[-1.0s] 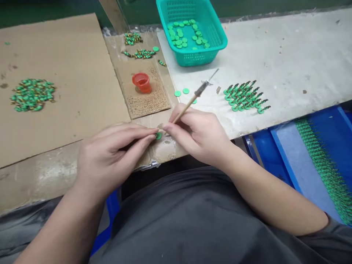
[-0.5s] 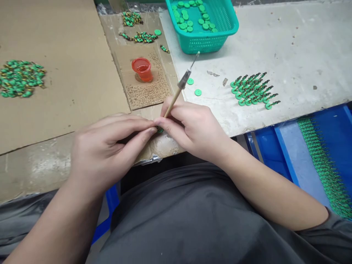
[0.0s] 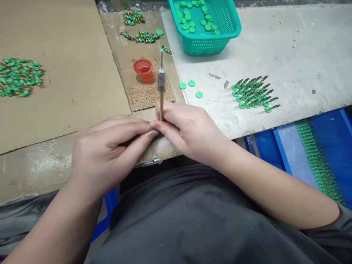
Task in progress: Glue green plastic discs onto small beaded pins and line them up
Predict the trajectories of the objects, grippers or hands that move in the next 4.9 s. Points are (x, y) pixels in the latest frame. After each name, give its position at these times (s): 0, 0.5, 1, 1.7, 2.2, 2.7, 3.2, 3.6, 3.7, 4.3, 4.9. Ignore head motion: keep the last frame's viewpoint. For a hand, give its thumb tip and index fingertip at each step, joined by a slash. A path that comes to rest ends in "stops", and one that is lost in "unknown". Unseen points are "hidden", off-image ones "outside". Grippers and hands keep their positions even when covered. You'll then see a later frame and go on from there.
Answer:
wooden-handled glue brush: (162, 95) (195, 97) (181, 106) (193, 107) (219, 110) (218, 121) hidden hidden hidden outside (253, 53)
beaded pin with green disc base: (160, 132) (159, 131) (159, 131) (160, 131) (147, 134) (174, 122) (259, 99) hidden hidden hidden hidden
green plastic disc: (199, 95) (199, 95) (199, 95) (199, 95) (199, 95) (199, 95) (199, 95) hidden hidden hidden (153, 120)
left hand: (152, 130)/(157, 132) (153, 129)/(156, 130) (152, 130)/(157, 132) (152, 132)/(158, 134) (146, 123)/(146, 129) (173, 113)/(169, 119) (259, 97)/(256, 101) (264, 74)/(249, 79) (256, 55)/(237, 65) (190, 104)/(181, 112) (148, 125)/(151, 127)
right hand: (149, 121)/(156, 133) (154, 118)/(170, 135) (145, 126)/(156, 136) (155, 118)/(169, 135) (179, 122)/(192, 136) (202, 146)/(213, 144) unknown

